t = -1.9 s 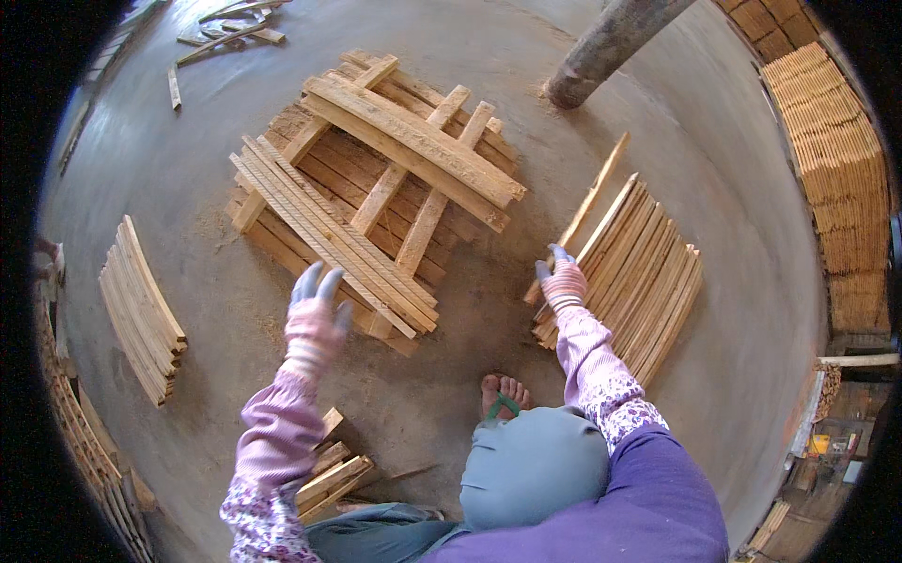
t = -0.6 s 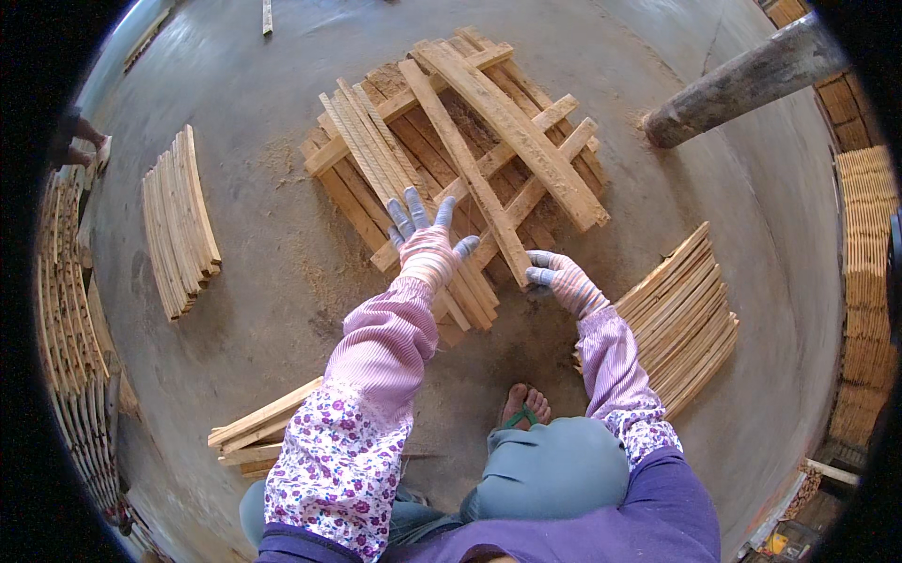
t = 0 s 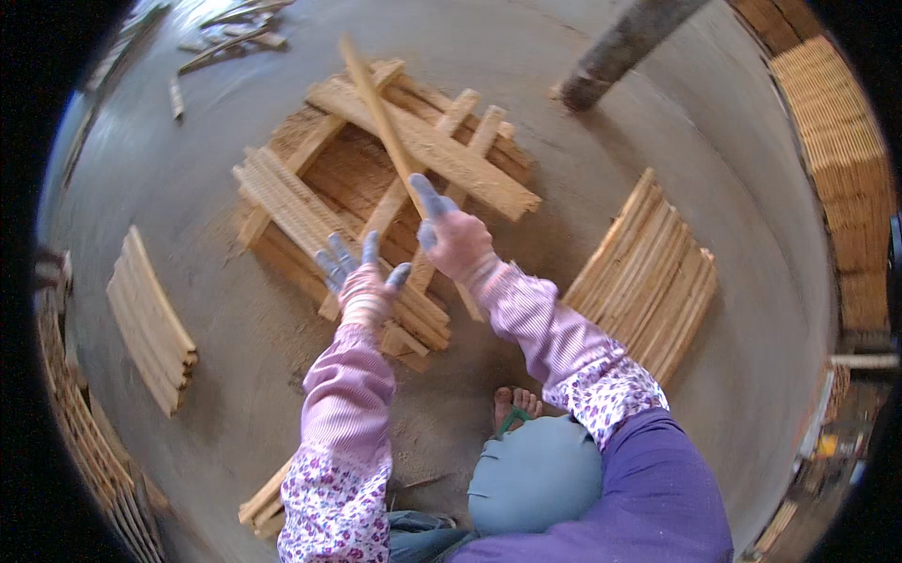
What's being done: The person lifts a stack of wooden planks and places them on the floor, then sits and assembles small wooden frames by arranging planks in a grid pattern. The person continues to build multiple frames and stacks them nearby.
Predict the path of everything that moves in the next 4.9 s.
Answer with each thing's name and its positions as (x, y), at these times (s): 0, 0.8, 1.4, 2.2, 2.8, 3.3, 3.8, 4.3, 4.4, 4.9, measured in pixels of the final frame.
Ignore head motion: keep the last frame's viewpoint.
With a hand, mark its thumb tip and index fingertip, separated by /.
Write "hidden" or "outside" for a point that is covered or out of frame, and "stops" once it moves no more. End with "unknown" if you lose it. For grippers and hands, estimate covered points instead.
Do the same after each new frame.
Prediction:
flat wooden slat: (406, 172) (607, 230) (607, 230) (607, 230) (607, 230) (607, 230) hidden hidden hidden hidden
flat wooden slat: (426, 148) (426, 148) (412, 157) (406, 161) (294, 290) (280, 473) stops
pale wooden slat: hidden hidden (412, 146) (412, 146) (412, 146) (405, 139) (571, 221) (601, 233) stops
left hand: (412, 271)/(371, 234) (414, 272)/(376, 233) (419, 267)/(377, 232) (418, 267)/(375, 234) (276, 252)/(271, 252) (280, 490)/(265, 473) (283, 494)/(273, 484) (267, 477)/(261, 458) (270, 477)/(262, 460) (290, 467)/(283, 451)
right hand: (425, 226)/(420, 177) (550, 203)/(568, 178) (472, 213)/(455, 208) (433, 216)/(434, 192) (411, 306)/(406, 255) (462, 187)/(439, 167) (534, 302)/(539, 274) (562, 244)/(569, 236) (538, 217)/(548, 185) (512, 208)/(497, 199)

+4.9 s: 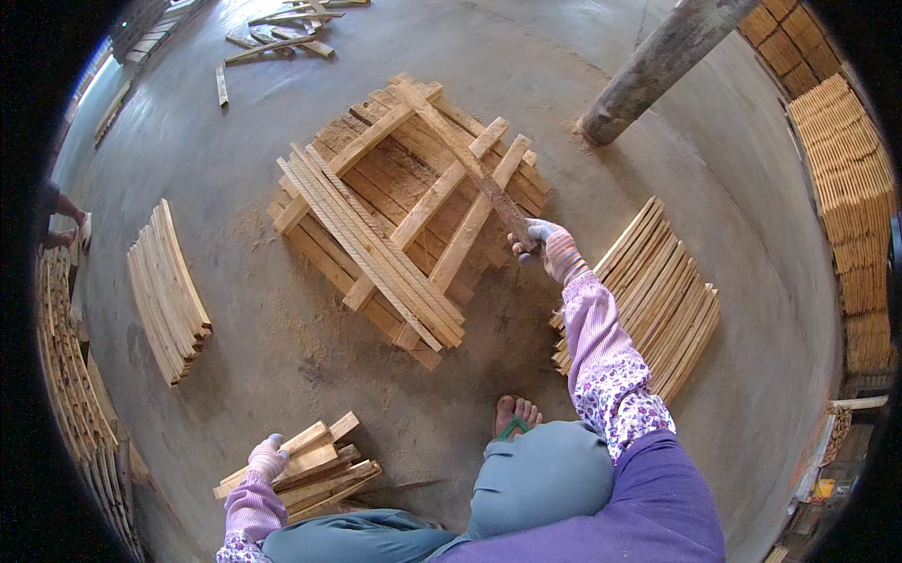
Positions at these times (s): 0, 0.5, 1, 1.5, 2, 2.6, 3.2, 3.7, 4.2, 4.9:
wooden slat with dark end: (467, 160) (311, 386) (299, 466) (292, 471) stops
bundle of narrow wooden slats: (369, 248) (369, 248) (353, 236) (395, 231) (385, 230) (338, 66) (229, 208) (196, 260) stops
smooth wooden slat: (352, 152) (352, 152) (352, 152) (352, 152) (352, 152) (352, 152) (352, 152) (352, 152) (352, 152) (414, 210)
left hand: (284, 454)/(279, 438) (320, 398)/(319, 365) (326, 477)/(310, 452) (420, 300)/(407, 280) (431, 322)/(406, 293) (342, 328)/(328, 311) (272, 394)/(224, 383) (271, 397)/(231, 385) (274, 402)/(227, 388) (273, 353)/(252, 329)
right hand: (526, 229)/(513, 220) (403, 383)/(389, 374) (388, 309)/(389, 241) (431, 236)/(395, 248) (399, 247)/(418, 212) (308, 166)/(345, 105) (225, 254)/(249, 221) (185, 284)/(206, 250) (224, 225)/(245, 195) (421, 255)/(429, 227)

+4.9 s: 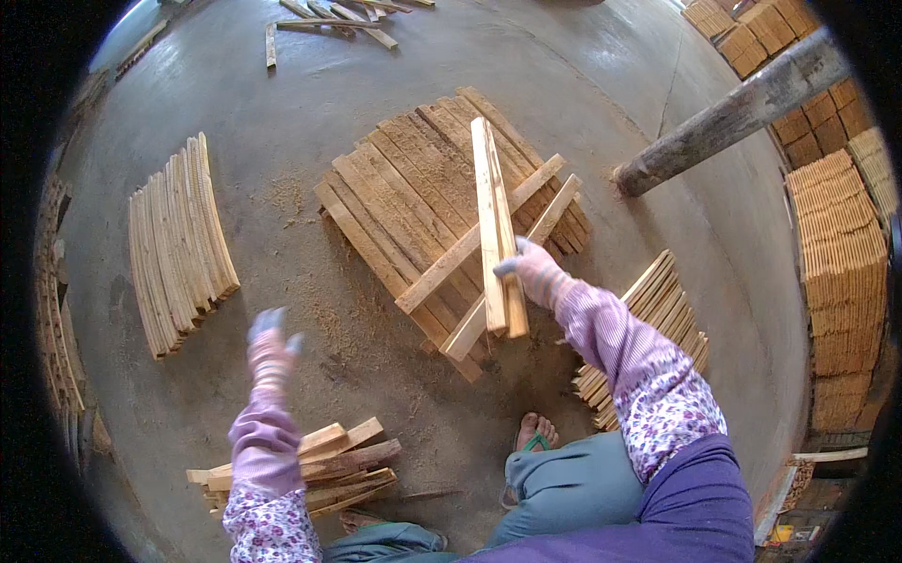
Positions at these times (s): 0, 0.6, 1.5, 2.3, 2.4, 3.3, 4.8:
smooth wooden slat: (488, 225) (470, 254) (509, 274) (611, 294) (613, 296) (629, 305) (629, 305)
golden wooden slat: (507, 232) (540, 274) (535, 276) (617, 301) (619, 301) (635, 310) (635, 310)
rough wooden slat: (519, 260) (519, 260) (519, 260) (533, 255) (536, 255) (532, 266) (571, 283)
left hand: (300, 339)/(281, 309) (453, 329)/(454, 313) (502, 368)/(492, 338) (463, 351)/(467, 312) (461, 349)/(466, 310) (475, 358)/(468, 311) (435, 300)/(430, 273)
right hand: (493, 270)/(497, 245) (526, 299)/(513, 288) (503, 309)/(500, 296) (586, 307)/(602, 289) (587, 310)/(604, 291) (561, 309)/(566, 296) (549, 364)/(539, 340)

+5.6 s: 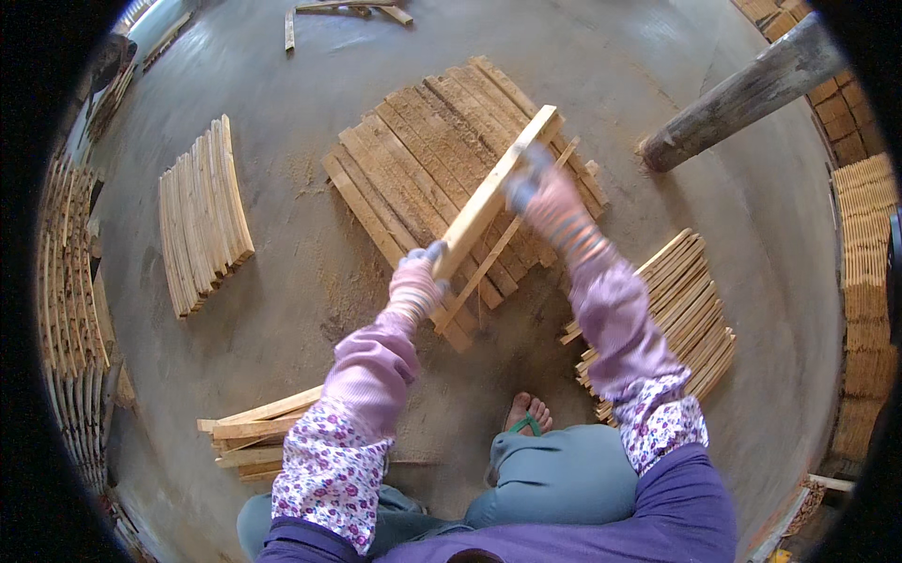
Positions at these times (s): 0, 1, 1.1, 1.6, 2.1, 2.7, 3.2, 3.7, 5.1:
pale wooden slat: (490, 190) (474, 203) (485, 195) (469, 198) (468, 203) (475, 207) (408, 188) (214, 181) (237, 190)
rough brown wooden slat: (498, 198) (486, 206) (500, 203) (487, 204) (219, 356) (257, 423) (268, 445) (268, 445) hidden
thin wooden slat: (505, 239) (516, 215) (515, 206) (515, 206) (515, 206) (492, 216) (407, 188) (202, 195) (230, 192)
left hand: (442, 287)/(440, 243) (451, 280)/(463, 256) (454, 282)/(461, 255) (444, 250)/(435, 236) (238, 367)/(228, 367) (250, 416)/(238, 403) (298, 340)/(258, 317) (312, 334)/(265, 314) (298, 354)/(271, 333)
right hand: (505, 184)/(516, 148) (469, 256)/(469, 271) (464, 257)/(468, 275) (454, 303)/(452, 297) (470, 265)/(473, 220) (435, 267)/(455, 247) (417, 246)/(432, 210) (231, 211)/(242, 190) (520, 299)/(519, 283)

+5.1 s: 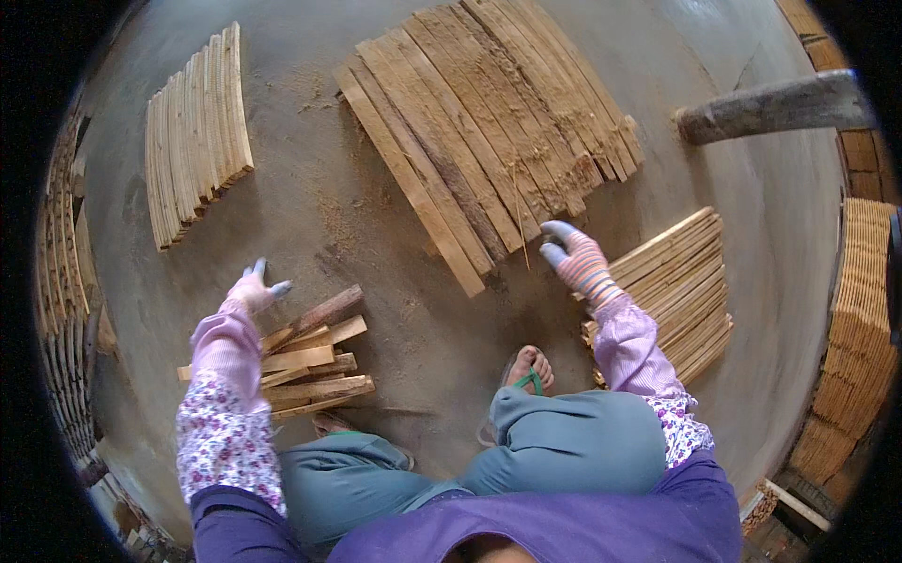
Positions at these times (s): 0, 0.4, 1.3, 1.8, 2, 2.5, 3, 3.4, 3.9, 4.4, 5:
dusty wooden slat: (407, 180) (407, 180) (407, 180) (425, 161) (350, 200) (254, 347) (252, 338) (246, 327) (244, 332) (242, 331) (252, 345)
wooden slat with bark edge: (424, 166) (424, 166) (424, 166) (424, 166) (424, 166) (422, 153) (432, 143) (451, 142) (414, 181) (406, 197) (274, 354)
left hand: (288, 289)/(258, 265) (276, 357)/(258, 340) (396, 237)/(377, 215) (409, 205)/(393, 202) (338, 154)/(343, 166) (244, 367)/(240, 343) (270, 332)/(271, 299) (282, 330)/(283, 299) (283, 361)/(281, 332) (259, 331)/(255, 295) (256, 358)/(261, 332)
right hand: (543, 247)/(543, 229) (497, 289)/(500, 265) (464, 263)/(478, 226) (445, 259)/(455, 233) (423, 338)/(420, 303) (494, 262)/(503, 219) (511, 219)/(500, 213) (498, 245)/(482, 239) (470, 300)/(444, 272) (457, 330)/(444, 305) (419, 210)/(423, 157)

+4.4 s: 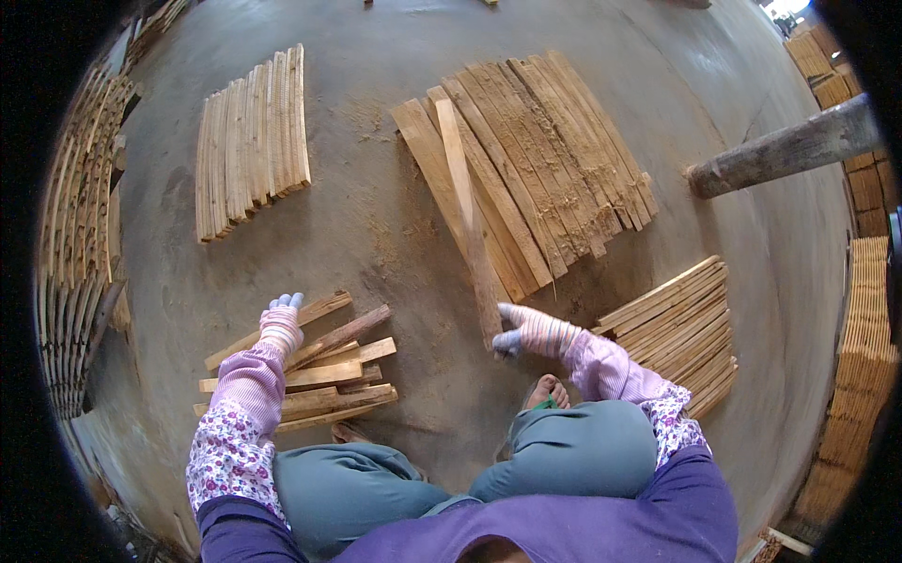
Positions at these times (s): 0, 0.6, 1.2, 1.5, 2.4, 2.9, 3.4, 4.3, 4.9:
wooden slat with bark edge: (469, 222) (306, 357) stops
flat wooden slat: (485, 194) (485, 194) (470, 207) (495, 202) (486, 201) (542, 220) (688, 280) (664, 287) (668, 318)
golden wooden slat: (445, 205) (445, 205) (445, 205) (460, 216) (411, 216) (526, 218) (689, 289) (667, 294) (671, 326)
left hand: (295, 333)/(297, 299) (286, 359)/(294, 336) (456, 274)/(437, 243) (476, 259)/(455, 242) (413, 230)/(431, 228) (496, 244)/(486, 226) (516, 299)/(518, 285) (490, 252)/(490, 242) (481, 242)/(452, 225)
right hand: (493, 346)/(481, 326) (471, 240)/(476, 197) (511, 283)/(493, 263) (525, 284)/(507, 261) (511, 252)/(507, 239) (503, 287)/(524, 254) (630, 290)/(659, 295) (648, 271)/(650, 264) (658, 307)/(665, 298)

